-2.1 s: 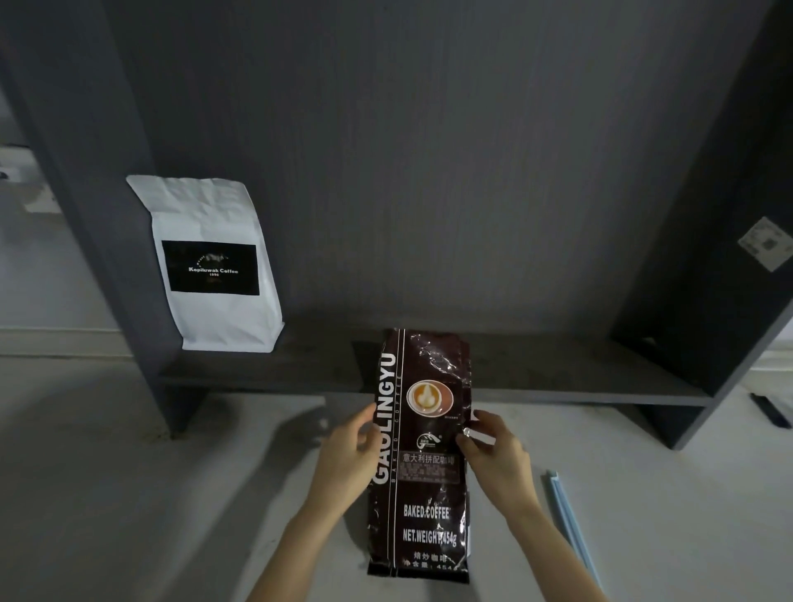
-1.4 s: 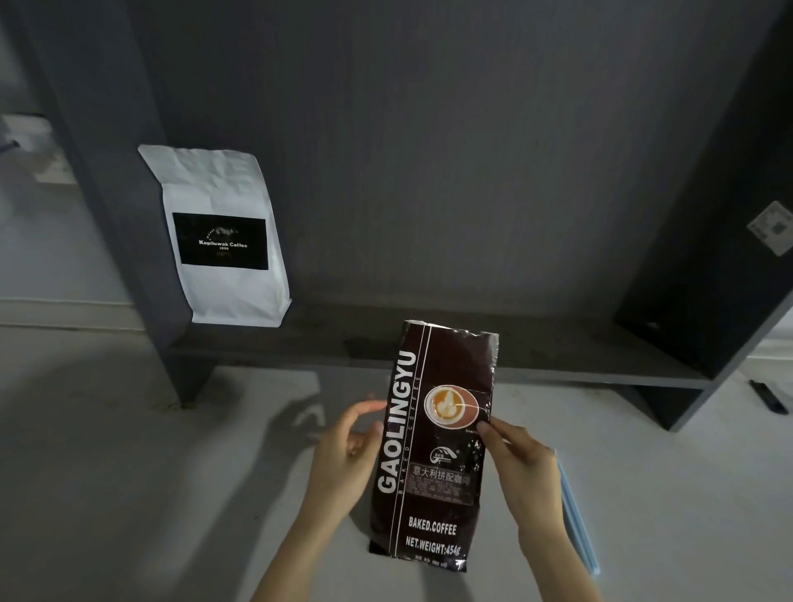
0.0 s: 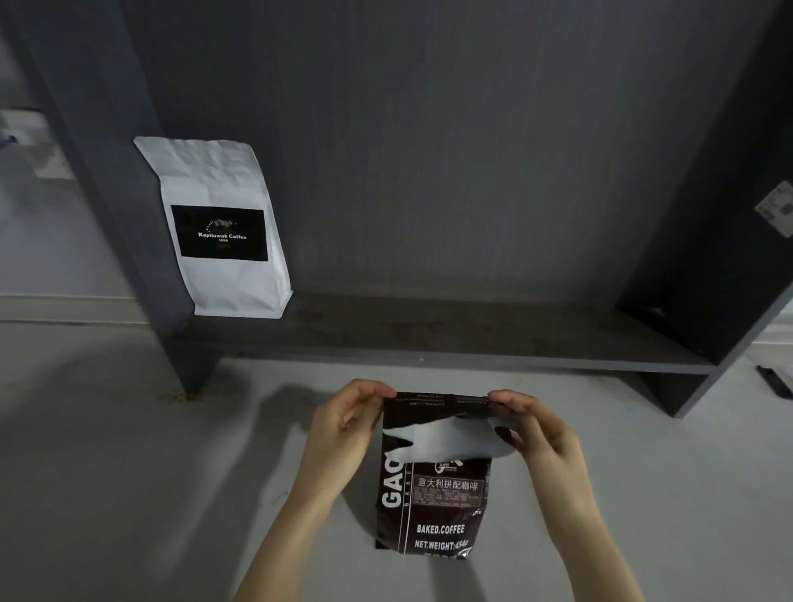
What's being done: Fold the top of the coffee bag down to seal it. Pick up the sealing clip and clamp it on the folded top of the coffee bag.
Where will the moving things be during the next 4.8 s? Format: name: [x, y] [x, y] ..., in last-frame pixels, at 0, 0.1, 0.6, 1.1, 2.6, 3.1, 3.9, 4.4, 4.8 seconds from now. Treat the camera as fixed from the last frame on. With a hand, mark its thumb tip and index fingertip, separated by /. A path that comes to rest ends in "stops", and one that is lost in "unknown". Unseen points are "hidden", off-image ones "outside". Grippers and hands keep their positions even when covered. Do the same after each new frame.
light blue sealing clip: hidden hidden hidden hidden [562, 485] [539, 396] [452, 419] [449, 419] [454, 409]
left hand: [379, 393]/[401, 397] [387, 388]/[404, 392] [413, 429]/[414, 390] [408, 426]/[416, 409] [406, 423]/[413, 404] [397, 415]/[401, 381] [392, 393]/[412, 410] [388, 397]/[409, 397] [387, 391]/[411, 401]
right hand: [507, 405]/[487, 405] [504, 397]/[485, 407] [480, 444]/[475, 405] [482, 434]/[476, 417] [570, 513]/[566, 478] [551, 412]/[543, 395] [475, 436]/[467, 405] [478, 431]/[463, 413] [479, 425]/[473, 412]

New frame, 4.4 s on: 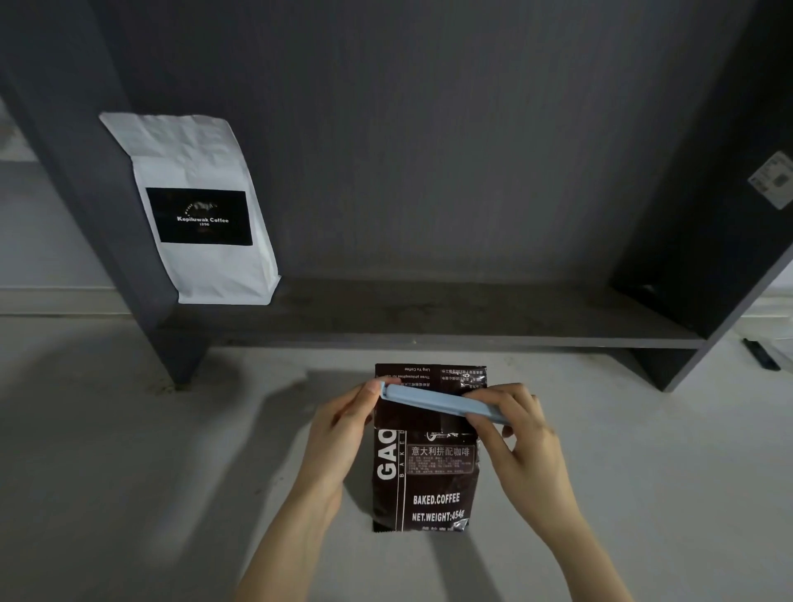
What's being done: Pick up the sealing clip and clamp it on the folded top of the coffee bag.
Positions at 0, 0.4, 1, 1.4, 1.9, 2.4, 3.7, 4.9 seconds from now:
light blue sealing clip: [444, 402] [448, 393] [450, 420] [444, 415] [523, 357] [438, 385] [413, 388] [423, 393]
left hand: [381, 381]/[402, 380] [380, 375]/[404, 384] [375, 371]/[396, 377] [374, 372]/[396, 380] [389, 401]/[392, 356] [389, 408]/[366, 347] [379, 393]/[376, 377] [382, 397]/[383, 385]
right hand: [473, 412]/[457, 395] [473, 406]/[468, 394] [492, 467]/[489, 464] [503, 460]/[489, 458] [596, 390]/[573, 377] [490, 383]/[481, 365] [383, 384]/[381, 355] [384, 383]/[386, 364]

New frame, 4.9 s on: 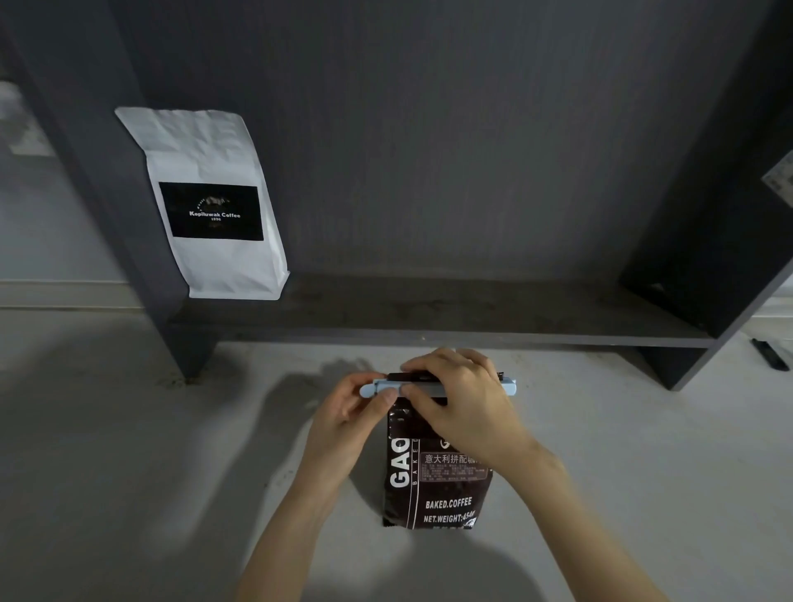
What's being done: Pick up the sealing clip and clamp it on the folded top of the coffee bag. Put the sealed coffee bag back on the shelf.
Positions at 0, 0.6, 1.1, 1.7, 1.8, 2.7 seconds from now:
dark brown coffee bag: [437, 457] [431, 436] [423, 427] [356, 244] [348, 226] [336, 232]
light blue sealing clip: [435, 389] [423, 364] [414, 350] [344, 172] [337, 155] [328, 170]
left hand: [394, 392]/[394, 380] [399, 470]/[381, 402] [395, 470]/[390, 419] [324, 291]/[319, 243] [316, 270]/[310, 226] [320, 260]/[296, 224]
right hand: [397, 378]/[398, 360] [471, 446]/[477, 404] [461, 455]/[453, 412] [391, 277]/[390, 244] [379, 259]/[380, 230] [362, 261]/[370, 226]

